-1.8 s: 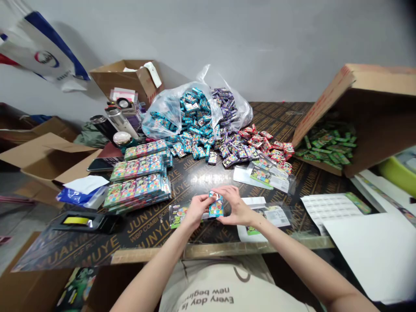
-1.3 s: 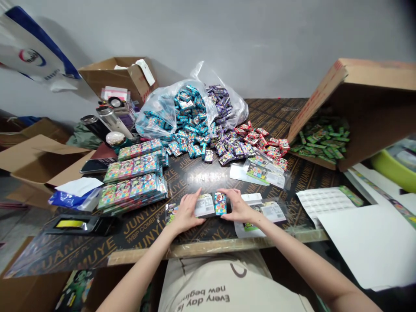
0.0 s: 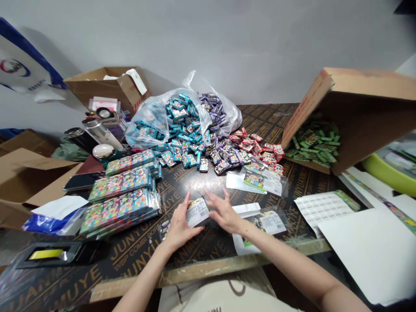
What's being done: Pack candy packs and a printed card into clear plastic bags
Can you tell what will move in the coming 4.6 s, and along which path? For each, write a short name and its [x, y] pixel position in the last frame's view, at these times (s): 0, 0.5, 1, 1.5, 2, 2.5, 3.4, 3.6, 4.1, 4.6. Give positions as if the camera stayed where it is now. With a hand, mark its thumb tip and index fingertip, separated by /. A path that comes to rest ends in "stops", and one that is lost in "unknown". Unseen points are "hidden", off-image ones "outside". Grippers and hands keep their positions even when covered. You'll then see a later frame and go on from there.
clear plastic bag with printed card: [188, 217] [185, 225] [183, 228] [195, 223] [190, 224] [186, 227] [179, 239] [179, 239] [189, 230] [200, 221]
purple candy pack: hidden [213, 177] [217, 208] [218, 219] hidden hidden hidden hidden hidden hidden
red candy pack: hidden hidden hidden hidden hidden [287, 168] [220, 220] [217, 225] [216, 222] [229, 215]
left hand: [199, 226]/[188, 194] [202, 208]/[199, 197] [210, 218]/[205, 199] [201, 235]/[198, 201] [200, 229]/[200, 204] [199, 233]/[198, 209] [216, 215]/[217, 215] [212, 221]/[214, 218] [199, 240]/[196, 205] [206, 230]/[201, 198]
right hand: [211, 205]/[211, 184] [219, 183]/[211, 177] [220, 219]/[216, 195] [219, 236]/[214, 200] [268, 165]/[282, 159] [284, 159]/[290, 159] [221, 238]/[214, 202] [222, 243]/[215, 206] [219, 235]/[214, 205] [232, 230]/[224, 196]

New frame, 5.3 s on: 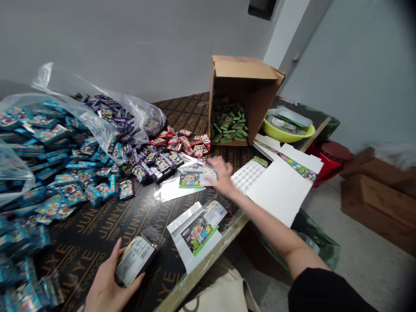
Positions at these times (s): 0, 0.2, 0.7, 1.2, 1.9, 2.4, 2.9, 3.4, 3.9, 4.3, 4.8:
clear plastic bag with printed card: [127, 267] [121, 277] [114, 284] outside outside outside outside outside outside outside outside
green candy pack: [261, 161] [256, 160] [260, 157] [161, 245] [151, 244] [145, 268] hidden hidden hidden hidden hidden
left hand: [140, 271]/[118, 242] [129, 281]/[114, 252] [120, 289]/[113, 266] [146, 255]/[153, 251] [127, 309]/[104, 269] outside/[93, 278] [104, 285]/[102, 268] [96, 280]/[109, 274] [103, 285]/[104, 281] [106, 281]/[110, 276] [108, 285]/[110, 285]
right hand: [208, 181]/[212, 163] [253, 160]/[257, 154] [261, 158]/[262, 155] [165, 246]/[163, 218] [147, 274]/[130, 244] [149, 296]/[114, 271] [122, 234]/[138, 210] [124, 251]/[134, 226] [134, 253]/[128, 254] [127, 263]/[128, 256] [128, 264]/[131, 259]

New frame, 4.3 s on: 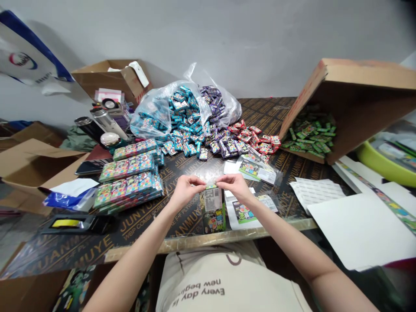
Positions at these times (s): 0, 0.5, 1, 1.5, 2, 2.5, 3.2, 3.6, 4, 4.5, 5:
left hand: [206, 187]/[207, 187] [209, 189]/[207, 191] [208, 195]/[210, 196] [208, 195]/[206, 191] [206, 193]/[204, 192] [207, 191]/[204, 192] [206, 198]/[208, 197] [203, 201]/[207, 202] [209, 199]/[211, 199] [208, 197]/[211, 198] [207, 193]/[208, 196]
right hand: [218, 185]/[216, 183] [219, 185]/[218, 186] [224, 193]/[220, 190] [225, 191]/[221, 189] [228, 191]/[223, 189] [228, 192]/[223, 189] [227, 192]/[223, 191] [222, 199]/[218, 193] [216, 198]/[211, 193] [251, 188]/[250, 189] [254, 185]/[252, 187]

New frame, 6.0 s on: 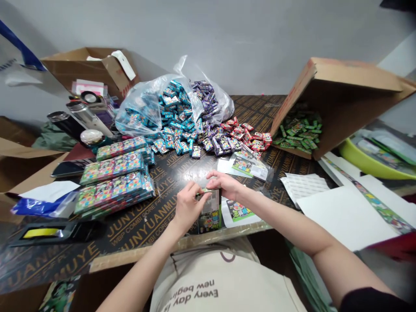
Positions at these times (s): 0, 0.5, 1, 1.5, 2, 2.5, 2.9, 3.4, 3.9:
clear plastic bag with printed card: [209, 211] [184, 203] [188, 197] [206, 209] [207, 213] [210, 212] [210, 212] [209, 213] [206, 214]
left hand: [208, 193]/[204, 197] [188, 214]/[198, 195] [199, 197]/[200, 185] [199, 191]/[199, 187] [206, 199]/[207, 197] [206, 199]/[210, 196] [205, 202]/[209, 200] [205, 200]/[203, 202] [207, 201]/[203, 201]
right hand: [207, 187]/[207, 178] [235, 189]/[234, 187] [235, 185]/[234, 181] [206, 185]/[203, 175] [216, 192]/[216, 181] [218, 193]/[219, 176] [222, 200]/[216, 190] [205, 191]/[210, 193] [203, 195]/[209, 198]

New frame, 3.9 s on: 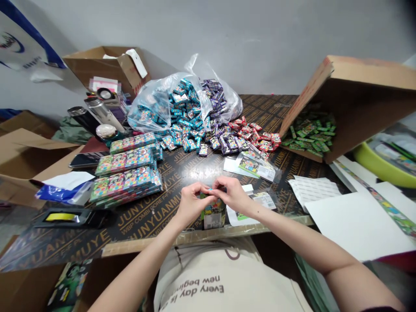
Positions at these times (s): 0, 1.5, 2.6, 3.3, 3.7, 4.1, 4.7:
clear plastic bag with printed card: [213, 210] [231, 155] [258, 161] stops
clear plastic bag with printed card: [257, 168] [257, 168] [190, 208] [194, 189] [205, 199] [205, 207] [205, 209]
left hand: [214, 197]/[210, 197] [208, 191]/[194, 167] [192, 192]/[199, 192] [193, 195]/[194, 192] [203, 195]/[204, 187] [198, 188]/[201, 186] [202, 194]/[204, 195]
right hand: [211, 192]/[216, 195] [239, 167]/[233, 156] [202, 184]/[202, 168] [201, 200]/[199, 191] [216, 175]/[208, 176] [213, 186]/[212, 182] [213, 190]/[210, 190]

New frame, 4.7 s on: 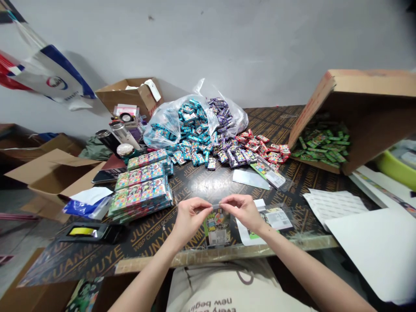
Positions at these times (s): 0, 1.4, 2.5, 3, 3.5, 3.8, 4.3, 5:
clear plastic bag with printed card: [216, 226] [190, 221] [189, 215] [183, 217] [188, 221] [190, 218] [196, 216] [195, 213]
blue candy pack: hidden [202, 179] [219, 200] [217, 236] [217, 204] [216, 213] [219, 209] hidden
left hand: [213, 211]/[214, 211] [184, 196]/[190, 196] [200, 226]/[197, 197] [212, 229]/[215, 215] [209, 224]/[203, 203] [200, 230]/[198, 198] [201, 229]/[199, 196] [204, 226]/[204, 198]
right hand: [223, 207]/[220, 206] [207, 180]/[193, 167] [223, 211]/[220, 188] [228, 231]/[209, 204] [220, 217]/[215, 191] [222, 223]/[212, 199] [228, 220]/[213, 194] [207, 172]/[207, 156]

